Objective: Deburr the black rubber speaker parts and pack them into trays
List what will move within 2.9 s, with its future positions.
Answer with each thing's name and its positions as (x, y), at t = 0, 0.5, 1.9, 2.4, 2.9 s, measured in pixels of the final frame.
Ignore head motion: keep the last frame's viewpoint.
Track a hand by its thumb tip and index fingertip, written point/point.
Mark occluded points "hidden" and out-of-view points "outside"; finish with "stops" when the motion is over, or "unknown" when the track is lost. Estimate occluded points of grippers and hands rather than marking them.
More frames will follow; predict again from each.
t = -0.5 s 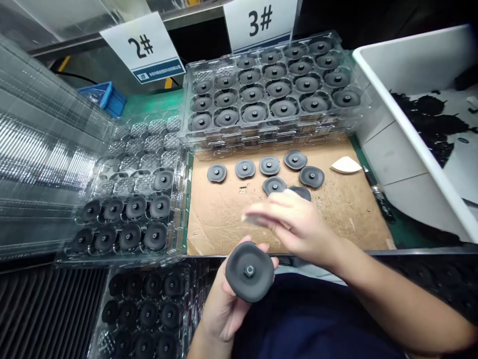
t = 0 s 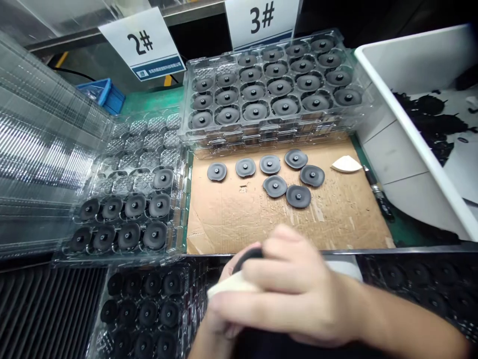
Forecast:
black rubber speaker disc: (241, 269) (228, 269) (247, 270) (244, 268) (241, 266)
white wedge-shaped sponge: (230, 287) (267, 221) (267, 227) (245, 300) (269, 220)
right hand: (262, 268)/(235, 267) (270, 226)/(255, 225) (271, 223)/(257, 219) (272, 294)/(238, 294) (270, 223)/(259, 221)

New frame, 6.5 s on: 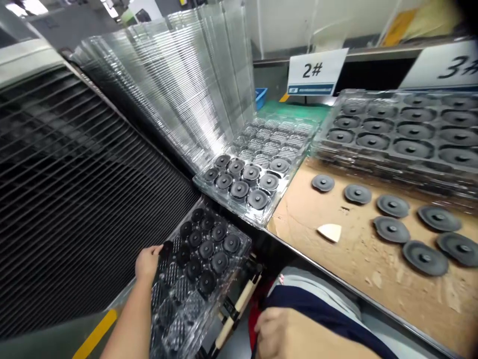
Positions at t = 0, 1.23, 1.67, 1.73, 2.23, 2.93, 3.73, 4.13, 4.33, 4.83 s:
black rubber speaker disc: hidden hidden outside outside outside (447, 293) (450, 285) (451, 288) (456, 291) (456, 293)
right hand: outside outside outside outside outside outside outside (471, 317)/(466, 311) (474, 324)/(477, 321) (470, 320)/(476, 329)

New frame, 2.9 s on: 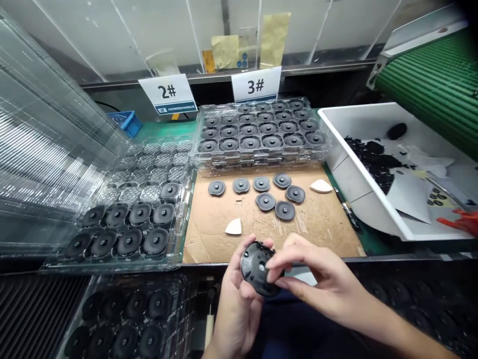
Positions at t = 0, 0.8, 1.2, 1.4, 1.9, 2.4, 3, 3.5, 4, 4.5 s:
black rubber speaker disc: (261, 267) (264, 257) (269, 255) (271, 256) (274, 255) (273, 256) (270, 255) (269, 255) (267, 255) (242, 271)
left hand: (245, 287)/(251, 240) (254, 280)/(255, 233) (260, 274)/(263, 232) (264, 274)/(266, 232) (269, 274)/(268, 232) (266, 277)/(266, 232) (260, 276)/(264, 232) (259, 277)/(259, 231) (254, 269)/(260, 234) (231, 280)/(242, 250)
right hand: (281, 282)/(271, 270) (293, 265)/(291, 265) (280, 269)/(278, 268) (282, 274)/(280, 273) (282, 270)/(287, 274) (285, 271)/(288, 269) (285, 278)/(282, 279) (287, 270)/(287, 268) (284, 272)/(272, 257) (260, 224)/(250, 224)

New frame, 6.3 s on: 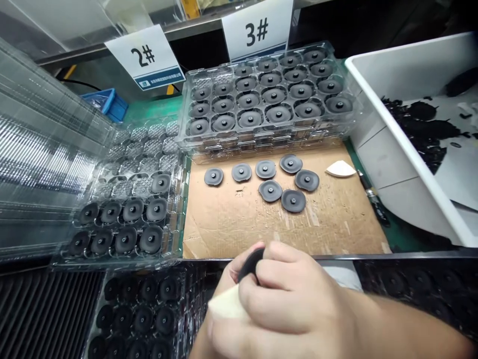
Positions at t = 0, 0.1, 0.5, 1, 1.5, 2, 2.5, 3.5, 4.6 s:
white wedge-shaped sponge: (228, 303) (237, 287) (266, 240) (197, 254) (240, 235) (287, 249) (254, 274) (284, 252) (240, 250)
black rubber speaker disc: hidden hidden (231, 261) (221, 245) (231, 290) (255, 295) (253, 305) (245, 291) (244, 270)
right hand: (250, 294)/(230, 291) (254, 277)/(232, 276) (263, 242)/(254, 237) (216, 282)/(196, 273) (245, 244)/(229, 244) (294, 273)/(269, 262) (277, 282)/(247, 287) (282, 266)/(263, 253) (257, 268)/(233, 260)

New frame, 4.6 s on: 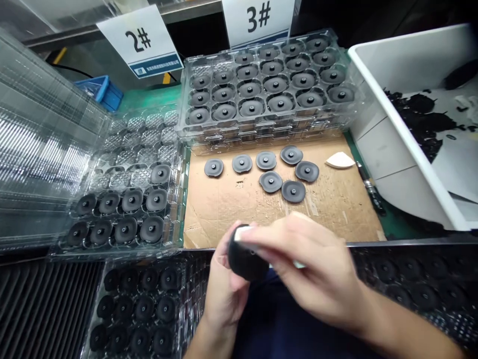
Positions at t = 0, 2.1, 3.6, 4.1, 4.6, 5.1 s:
white wedge-shaped sponge: (243, 234) hidden (231, 206) stops
black rubber speaker disc: (248, 254) (253, 260) (248, 267) (230, 255) (249, 252) (268, 280)
left hand: (240, 275)/(237, 226) (226, 265)/(244, 227) (217, 285)/(248, 234) (183, 258)/(209, 222) (257, 275)/(196, 226) (292, 323)/(264, 247)
right hand: (263, 249)/(239, 241) (267, 233)/(258, 232) (235, 205)/(218, 203) (246, 228)/(235, 223) (258, 252)/(252, 244) (284, 308)/(285, 302)

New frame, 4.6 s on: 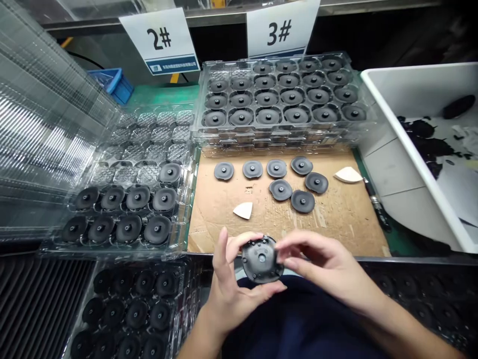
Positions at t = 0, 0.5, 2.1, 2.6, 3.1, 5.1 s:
black rubber speaker disc: (262, 258) (278, 285) (143, 171) stops
black rubber speaker disc: hidden hidden hidden (380, 264) (337, 334) hidden
left hand: (275, 282)/(222, 229) (318, 336)/(286, 254) (210, 210)/(210, 197) (266, 319)/(279, 315) (324, 349)/outside unknown
right hand: (281, 260)/(273, 251) (317, 321)/(316, 315) outside (370, 290)/(340, 250) (309, 337)/(283, 301) (297, 244)/(263, 246)

